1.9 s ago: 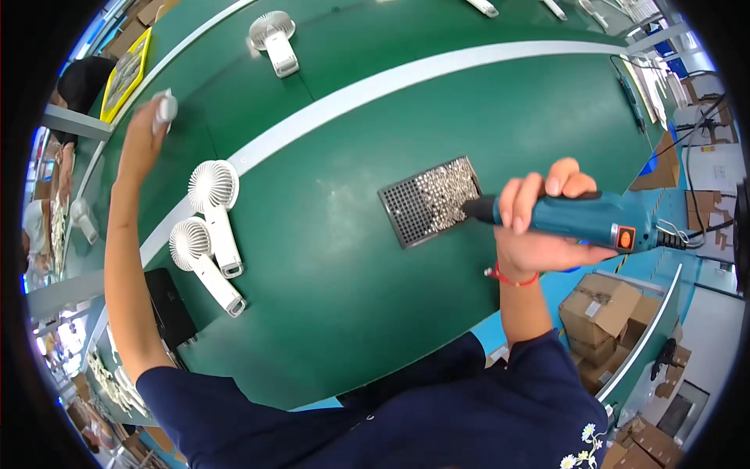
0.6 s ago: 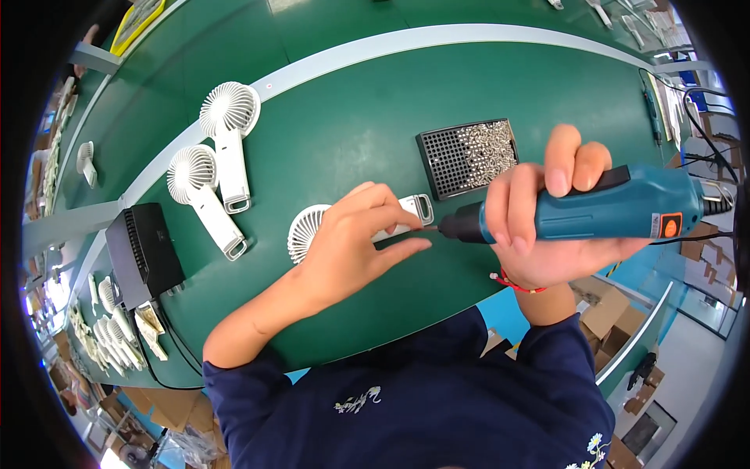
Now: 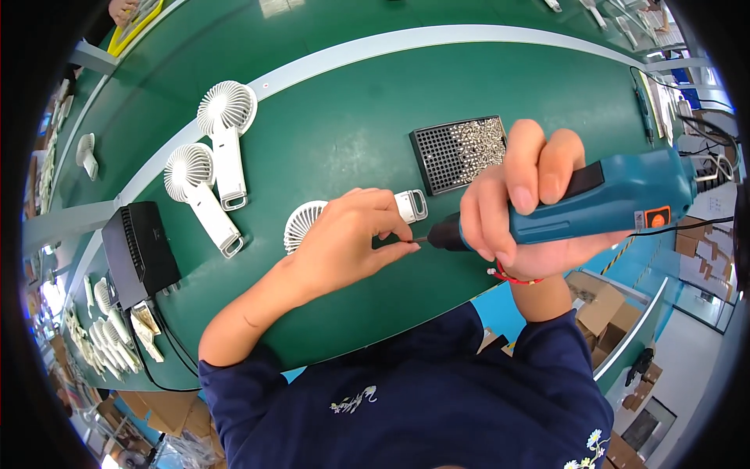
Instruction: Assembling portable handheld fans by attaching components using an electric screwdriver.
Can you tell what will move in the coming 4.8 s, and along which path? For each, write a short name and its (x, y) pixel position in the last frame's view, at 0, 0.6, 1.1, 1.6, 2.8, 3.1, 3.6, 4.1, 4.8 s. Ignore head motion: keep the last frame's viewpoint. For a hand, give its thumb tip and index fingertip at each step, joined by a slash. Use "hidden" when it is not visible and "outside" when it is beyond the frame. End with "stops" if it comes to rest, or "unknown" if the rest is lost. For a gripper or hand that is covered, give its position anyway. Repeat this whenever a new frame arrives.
teal electric screwdriver: (580, 203) (542, 179) (531, 183) (584, 184) (574, 242) (547, 243) (587, 212) (587, 180) (591, 195)
white handheld fan: (349, 220) (350, 221) (351, 219) (354, 217) (354, 223) (354, 225) (349, 222) outside outside
white handheld fan: (87, 155) (87, 155) (87, 155) (87, 155) (87, 155) (87, 155) (87, 155) (87, 155) (151, 26)
left hand: (407, 248)/(402, 238) (398, 225)/(402, 195) (399, 225)/(404, 198) (398, 227)/(404, 201) (411, 242)/(418, 218) (404, 238)/(412, 215) (391, 221)/(411, 183) (308, 18)/(340, 9) (156, 74)/(165, 45)
right hand: (648, 230)/(557, 196) (611, 263)/(480, 148) (595, 227)/(456, 156) (638, 244)/(566, 148) (617, 316)/(530, 200) (591, 310)/(494, 197) (653, 266)/(602, 177) (640, 206)/(597, 151) (629, 227)/(580, 176)

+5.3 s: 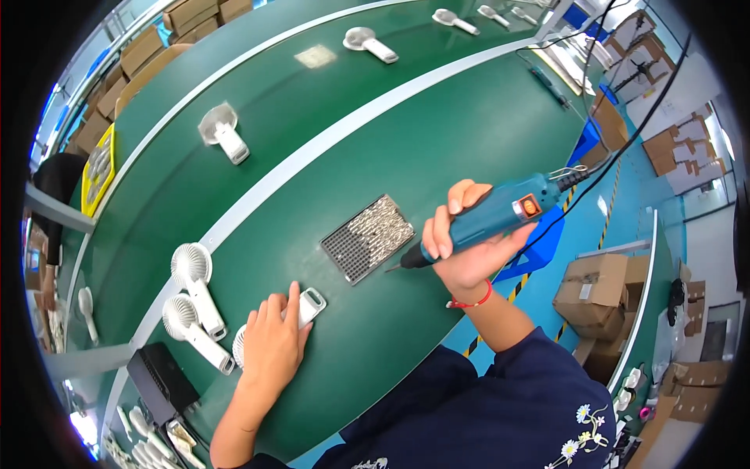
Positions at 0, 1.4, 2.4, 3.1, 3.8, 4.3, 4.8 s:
teal electric screwdriver: (486, 219) (431, 233) (432, 223) (394, 236) (344, 243) (384, 219) (342, 211)
left hand: (307, 329)/(295, 285) (345, 307)/(335, 290) (350, 315)/(339, 307) (345, 312)/(339, 304) (334, 307)/(323, 291) stops
right hand: (544, 225)/(469, 204) (522, 202)/(424, 200) (503, 192)/(422, 193) (482, 216)/(373, 227) (434, 258)/(300, 247) (489, 225)/(334, 207) (415, 217)/(316, 197)

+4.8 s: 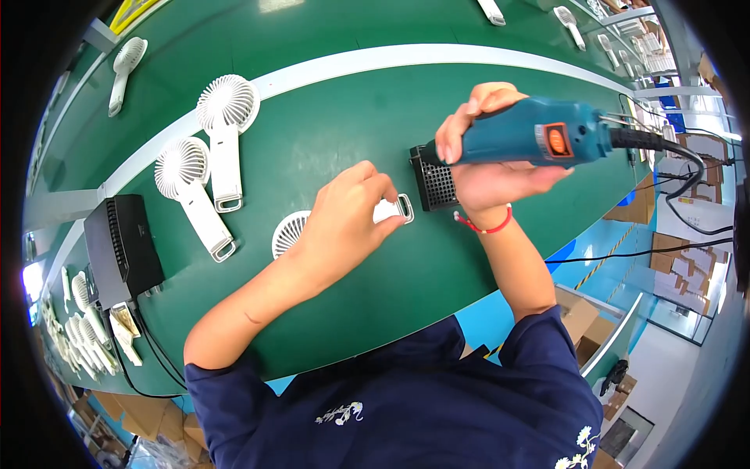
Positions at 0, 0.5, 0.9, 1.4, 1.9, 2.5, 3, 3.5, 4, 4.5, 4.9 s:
teal electric screwdriver: (521, 135) (595, 202) (586, 211) (574, 177) (551, 227) (607, 218) (573, 175) (572, 175) (582, 182) (589, 194) (587, 213)
white handheld fan: (340, 224) (345, 225) (347, 224) (347, 232) (342, 226) (345, 220) outside outside stops
white handheld fan: (124, 73) (124, 73) (124, 73) (124, 73) (124, 73) (124, 73) (124, 73) (202, 13) (325, 224) (350, 225) (345, 228)
left hand: (398, 218)/(390, 199) (412, 222)/(408, 210) (408, 223)/(409, 214) (409, 222)/(410, 213) (389, 232)/(399, 214) (389, 220)/(406, 181) (322, 13)/(359, 7) (184, 37)/(206, 18) (352, 232)/(369, 169) (398, 225)/(403, 172) (421, 246)/(414, 233)
right hand: (593, 190)/(492, 102) (659, 257)/(608, 176) (638, 271)/(572, 183) (649, 207)/(602, 143) (598, 306)/(503, 186) (650, 279)/(616, 182) (618, 196)/(586, 153) (618, 205)/(584, 153) (621, 228)/(585, 152) (631, 241)/(595, 162) (648, 236)/(608, 189)

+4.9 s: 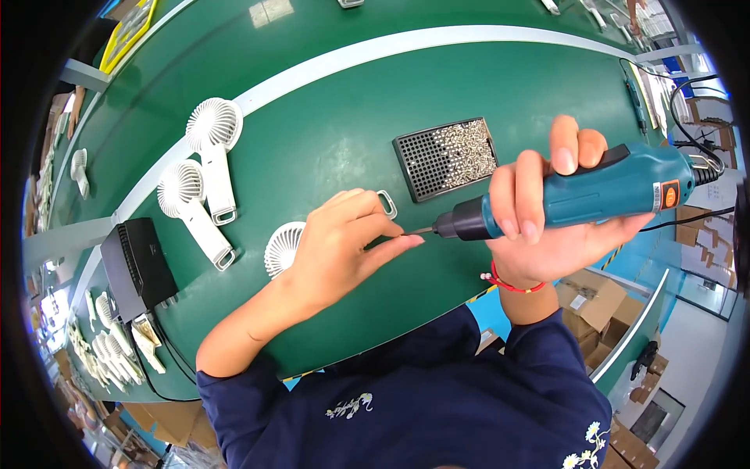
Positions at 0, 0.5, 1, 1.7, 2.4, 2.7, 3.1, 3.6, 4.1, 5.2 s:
teal electric screwdriver: (574, 193) (561, 194) (557, 192) (539, 191) (527, 162) (567, 138) (571, 141) (581, 146) (564, 179) (499, 243)
left hand: (406, 243)/(396, 232) (402, 262)/(379, 250) (402, 267)/(382, 252) (380, 227)/(378, 202) (378, 225)/(378, 201) (374, 228)/(375, 205) (376, 223)/(376, 200) (381, 220)/(382, 194) (396, 240)/(398, 226) (378, 233)/(386, 211)
right hand: (654, 215)/(592, 162) (650, 204)/(571, 160) (646, 203)/(553, 181) (618, 239)/(460, 161) (611, 235)/(476, 125) (635, 195)/(553, 101) (634, 199)/(552, 102) (649, 193)/(574, 106) (661, 200)/(587, 136) (568, 299)/(439, 190)

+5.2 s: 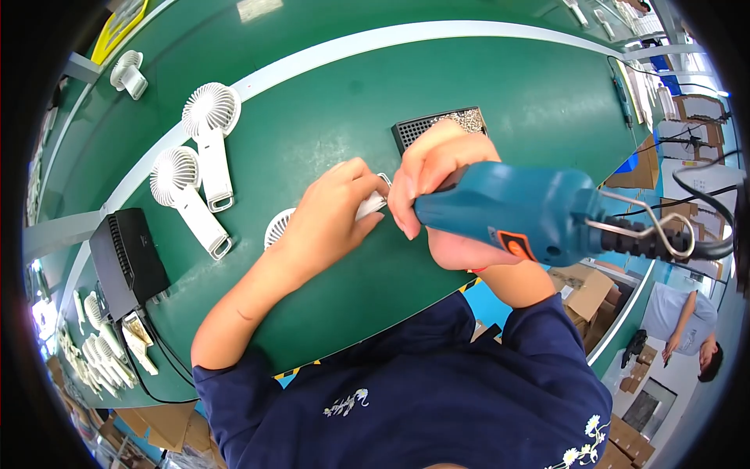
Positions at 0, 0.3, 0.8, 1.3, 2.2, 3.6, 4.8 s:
teal electric screwdriver: (510, 209) (566, 179) (540, 140) (555, 147) (581, 165) (557, 168) (498, 182)
white handheld fan: (327, 215) (328, 212) (283, 6) (256, 0) stops
white handheld fan: (129, 74) (129, 74) (129, 74) (141, 55) (341, 212) (331, 230) (331, 229)
left hand: (376, 217)/(384, 194) (372, 211)/(385, 177) (305, 24)/(327, 19) (145, 77)/(166, 49) (381, 219)/(379, 166) (381, 220)/(381, 208) (385, 227)/(382, 207)
right hand: (576, 261)/(450, 161) (635, 228)/(563, 147) (603, 157)/(558, 115) (610, 172)/(567, 122) (635, 209)/(601, 134) (635, 192)/(567, 140) (575, 223)/(426, 167)

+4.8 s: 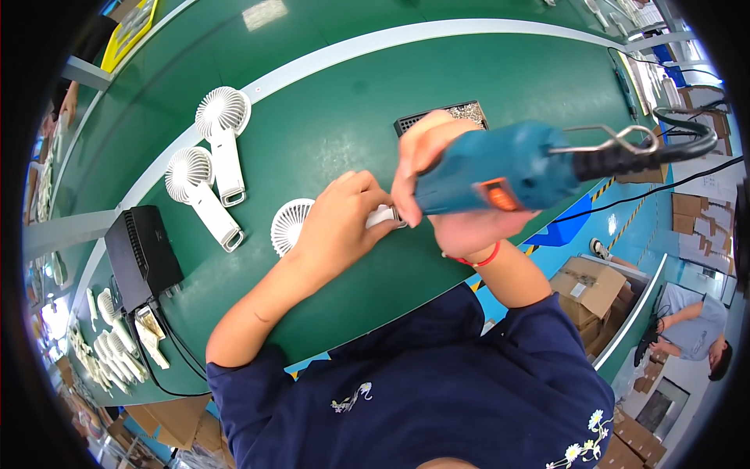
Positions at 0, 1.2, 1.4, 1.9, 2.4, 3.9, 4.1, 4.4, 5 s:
teal electric screwdriver: (492, 172) (568, 157) (550, 155) (561, 166) (511, 199) (569, 149) (549, 133) (560, 142) (550, 145)
white handheld fan: (337, 223) (338, 218) (337, 220) (341, 217) (337, 217) outside outside stops
white handheld fan: hidden (88, 157) (88, 157) (88, 157) (88, 157) (88, 157) (111, 109) (130, 81) (131, 45)
left hand: (392, 224)/(389, 204) (392, 211)/(392, 190) (392, 217)/(394, 205) (394, 228)/(393, 217) (385, 222)/(387, 200) (273, 16)/(293, 7) (144, 64)/(154, 34) (148, 78)/(153, 59) (126, 80)/(122, 51)
right hand: (570, 210)/(424, 161) (650, 195)/(581, 116) (631, 185)/(548, 117) (633, 196)/(536, 139) (487, 237)/(454, 178) (615, 172)/(575, 125) (600, 159)/(548, 121) (594, 174)/(541, 123) (587, 174)/(531, 125)

